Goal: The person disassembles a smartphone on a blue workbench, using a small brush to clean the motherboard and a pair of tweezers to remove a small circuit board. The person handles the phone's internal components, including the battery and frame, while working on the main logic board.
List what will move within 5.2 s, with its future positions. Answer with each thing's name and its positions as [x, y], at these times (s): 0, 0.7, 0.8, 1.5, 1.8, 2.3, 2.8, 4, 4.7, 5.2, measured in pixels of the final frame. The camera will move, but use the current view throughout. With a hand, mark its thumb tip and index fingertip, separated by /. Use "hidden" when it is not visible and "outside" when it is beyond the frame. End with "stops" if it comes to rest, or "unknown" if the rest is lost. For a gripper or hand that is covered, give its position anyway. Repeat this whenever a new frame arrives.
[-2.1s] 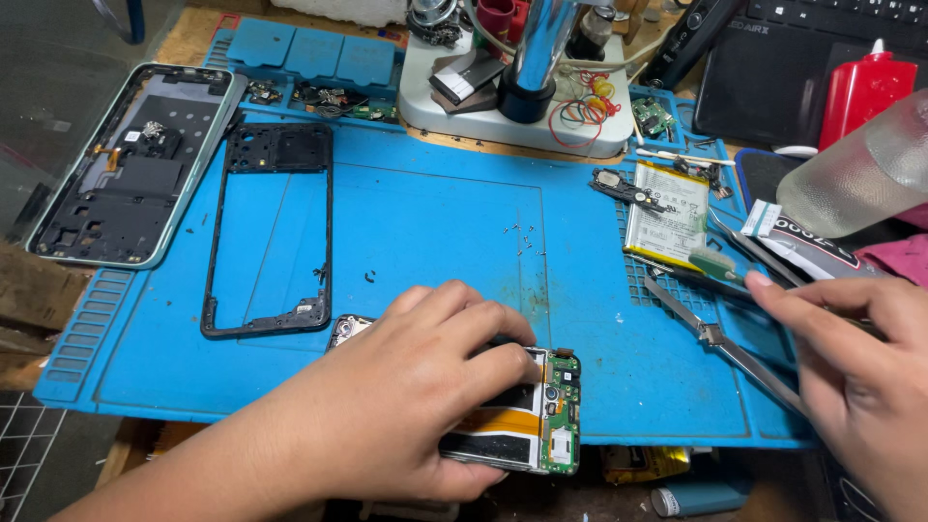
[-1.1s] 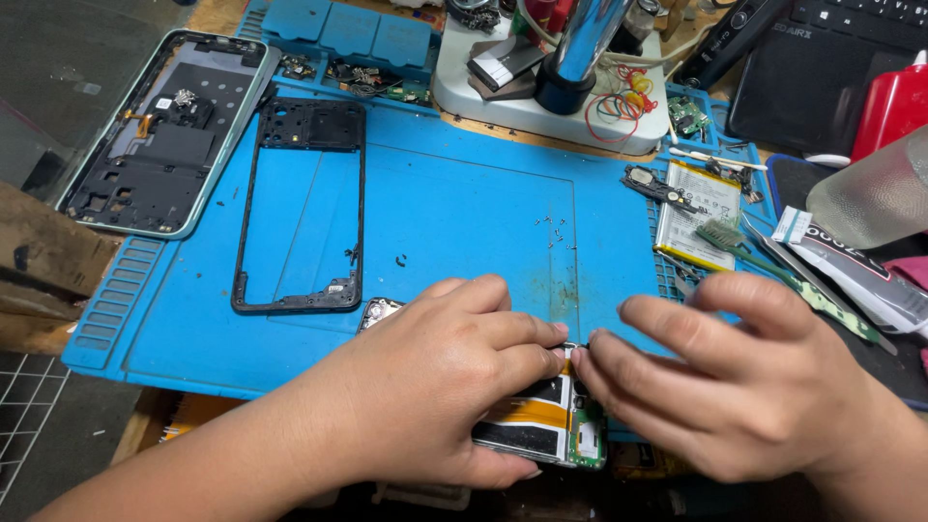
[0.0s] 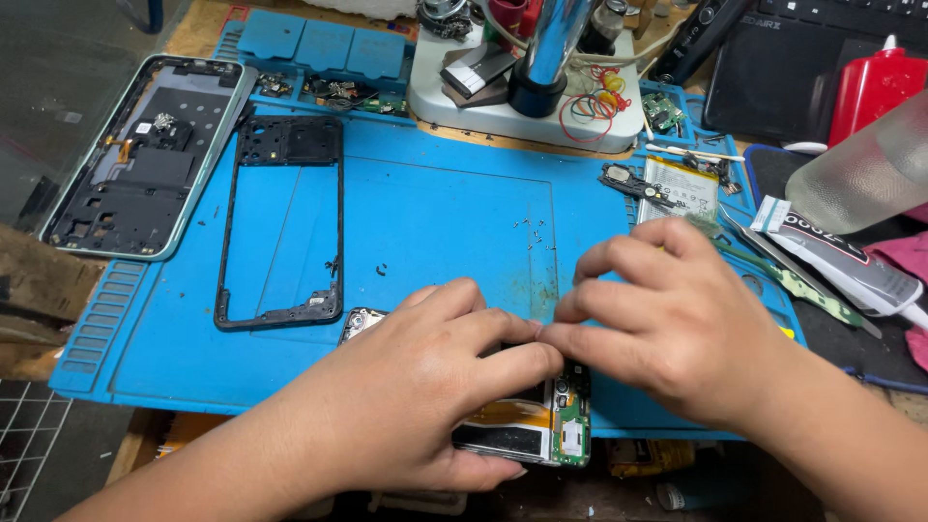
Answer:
opened smartphone body: [478, 394] [474, 394] [480, 394] [472, 391] [473, 389] [469, 393] [468, 390] [459, 385] [475, 386] [470, 389]
left hand: [500, 477]/[548, 366] [497, 475]/[548, 364] [504, 464]/[554, 366] [499, 457]/[551, 362] [498, 462]/[550, 364] [499, 465]/[548, 367] [499, 462]/[544, 366] [504, 456]/[540, 355] [511, 453]/[551, 353] [507, 462]/[551, 358]
right hand: [592, 352]/[554, 322] [714, 317]/[715, 288] [711, 328]/[712, 299] [597, 425]/[592, 392] [584, 419]/[590, 385] [589, 412]/[590, 385] [602, 416]/[586, 374] [586, 390]/[586, 381] [631, 450]/[582, 391] [607, 480]/[575, 420]

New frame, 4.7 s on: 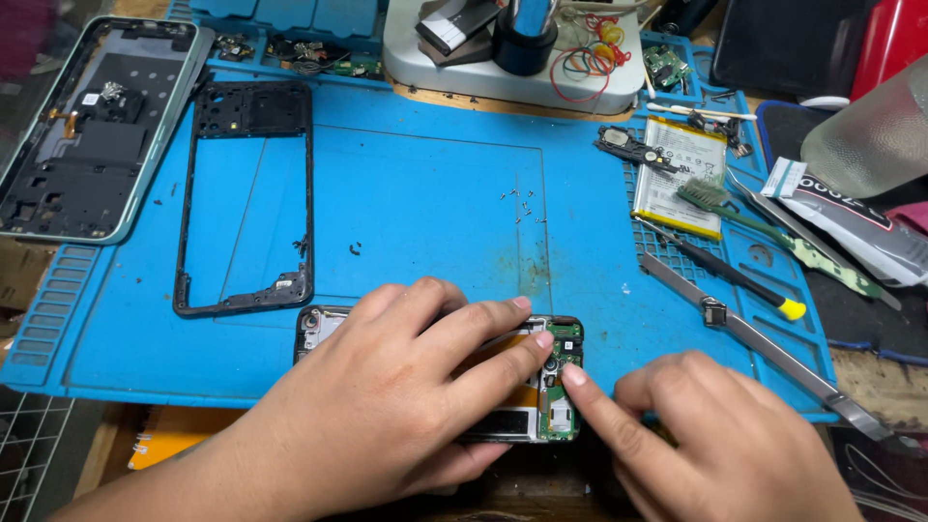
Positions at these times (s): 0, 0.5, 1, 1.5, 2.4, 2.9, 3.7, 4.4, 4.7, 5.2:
opened smartphone body: [457, 377] [451, 381] [450, 383] [443, 383] stops
green toothbrush: [783, 238] [783, 238] [783, 238] [783, 238] [783, 238] [783, 238] [783, 238] [768, 203] [781, 165] [733, 208]
curved metal tweezers: [790, 225] [790, 225] [790, 225] [790, 225] [790, 225] [790, 225] [790, 225] [765, 219] [801, 186] [751, 295]
left hand: [497, 447]/[538, 340] [493, 457]/[539, 346] [491, 458]/[537, 348] [489, 456]/[530, 345] [488, 469]/[522, 346] [486, 471]/[520, 349] [487, 464]/[525, 348] [493, 461]/[526, 348] [490, 467]/[524, 350] [486, 465]/[520, 347]
right hand: [628, 437]/[575, 377] [603, 468]/[568, 408] [603, 453]/[570, 399] [628, 423]/[580, 374] [621, 432]/[577, 368] [692, 375]/[648, 310] [796, 258]/[798, 230] [776, 230]/[805, 211] [782, 187]/[796, 163] [806, 343]/[799, 286]

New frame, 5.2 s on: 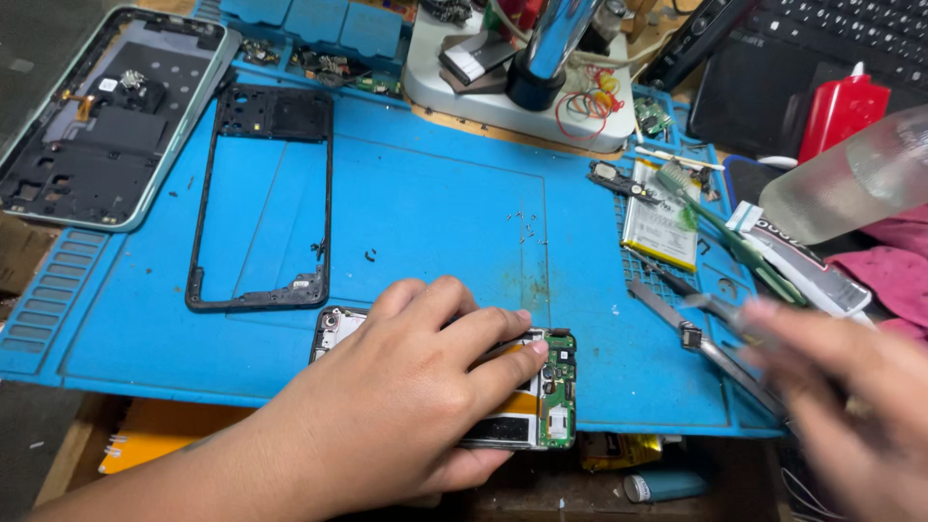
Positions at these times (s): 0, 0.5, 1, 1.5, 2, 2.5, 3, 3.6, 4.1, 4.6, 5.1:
curved metal tweezers: [732, 316] [642, 408] [649, 419] [693, 390] [648, 418] [632, 419] [622, 428] [623, 431] [610, 422] [610, 416] [635, 400]
right hand: [770, 363]/[768, 312] [691, 444]/[681, 425] [693, 464]/[670, 425] [714, 413]/[732, 394] [667, 435]/[675, 431] [687, 479]/[655, 438] [669, 467]/[635, 452] [657, 485]/[630, 443] [652, 460]/[625, 437] [654, 461]/[622, 421] [624, 415]/[610, 372]

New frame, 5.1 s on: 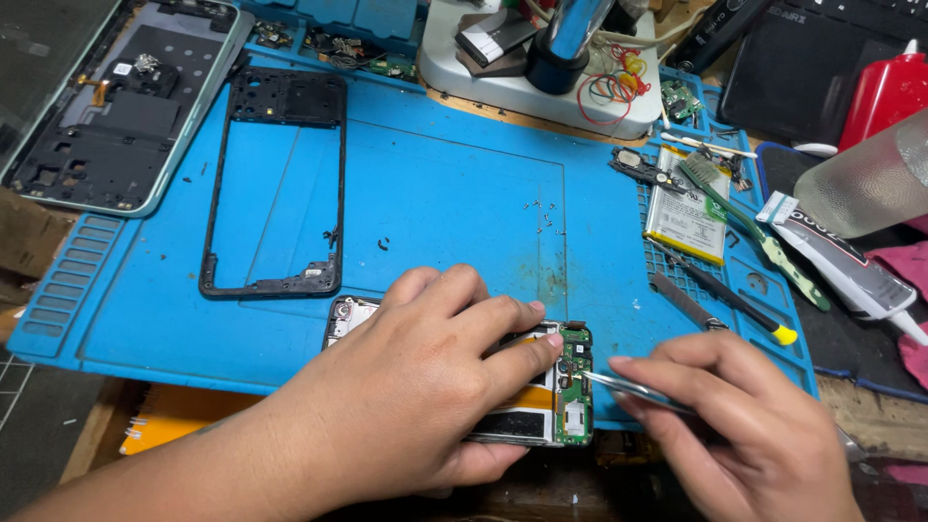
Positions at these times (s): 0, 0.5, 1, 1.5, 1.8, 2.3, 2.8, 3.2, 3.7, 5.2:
curved metal tweezers: [650, 394] [613, 375] [610, 264] [560, 234] [660, 284] [671, 414] [665, 420] [637, 419] [634, 408] [653, 393]
left hand: [512, 456]/[550, 343] [509, 455]/[542, 343] [509, 454]/[552, 340] [505, 458]/[555, 344] [509, 454]/[553, 340] [506, 455]/[556, 341] [513, 440]/[564, 373] [518, 443]/[565, 376] [525, 431]/[561, 377] [521, 436]/[555, 379]
right hand: [639, 409]/[624, 365] [603, 394]/[591, 368] [609, 296]/[605, 286] [550, 257]/[547, 243] [726, 327]/[688, 272] [668, 418]/[694, 399] [673, 436]/[696, 431] [644, 442]/[668, 428] [655, 436]/[671, 418] [651, 414]/[658, 376]

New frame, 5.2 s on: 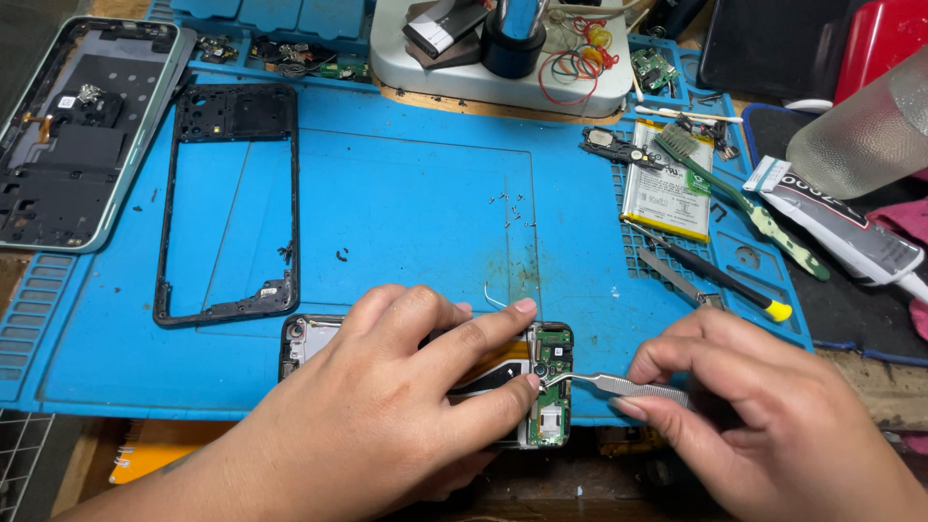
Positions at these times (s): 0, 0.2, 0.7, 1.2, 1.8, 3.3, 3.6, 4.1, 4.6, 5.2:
opened smartphone body: [435, 383] [440, 382] [435, 384] [441, 388] [448, 404] [447, 390] [434, 392] [443, 393] stops
curved metal tweezers: [638, 390] [626, 394] [639, 387] [607, 416] [601, 418] [752, 267] [767, 360] [791, 289] [651, 308] [635, 344]
long flat metal pry tool: [693, 291] [693, 291] [693, 291] [693, 291] [693, 291] [693, 291] [725, 343] [746, 255] [745, 266] [745, 266]
tiny round phone component: [545, 380] [545, 380] [545, 382] hidden hidden [537, 216] stops
left hand: [489, 451]/[517, 390] [494, 443]/[525, 382] [483, 458]/[524, 390] [484, 457]/[518, 378] [485, 478]/[522, 390] [489, 465]/[517, 378] [478, 468]/[504, 385] [484, 469]/[511, 381] [485, 469]/[521, 376] [487, 460]/[531, 370]
right hand: [637, 413]/[643, 372] [644, 425]/[654, 391] [637, 407]/[639, 383] [608, 422]/[588, 377] [576, 411]/[566, 377] [708, 292]/[732, 241] [740, 375]/[751, 335] [766, 294]/[777, 263] [688, 351]/[672, 304] [648, 366]/[667, 332]

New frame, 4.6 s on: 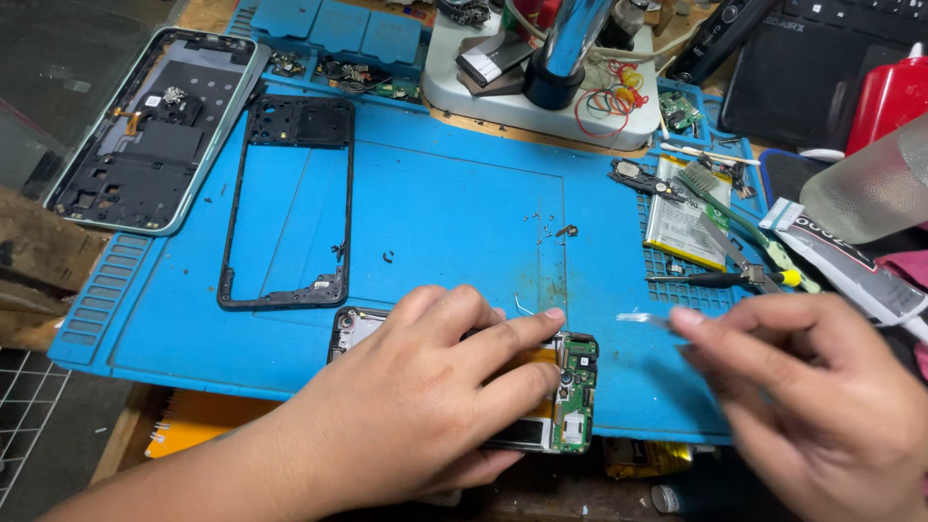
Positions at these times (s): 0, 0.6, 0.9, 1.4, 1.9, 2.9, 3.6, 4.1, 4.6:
curved metal tweezers: [670, 322] [653, 355] [663, 355] [669, 362] [679, 354] [656, 322] [669, 331] [695, 495] [593, 484]
left hand: [506, 459]/[547, 372] [508, 451]/[557, 367] [509, 451]/[548, 370] [511, 441]/[550, 369] [506, 449]/[549, 372] [508, 445]/[547, 375] [506, 452]/[550, 369] [501, 457]/[548, 369] [493, 475]/[533, 374]
right hand: [703, 365]/[691, 319] [664, 377]/[685, 344] [673, 382]/[688, 348] [695, 389]/[683, 362] [694, 377]/[698, 355] [668, 344]/[669, 308] [661, 357]/[659, 333] [700, 448]/[665, 400] [635, 459]/[567, 400]

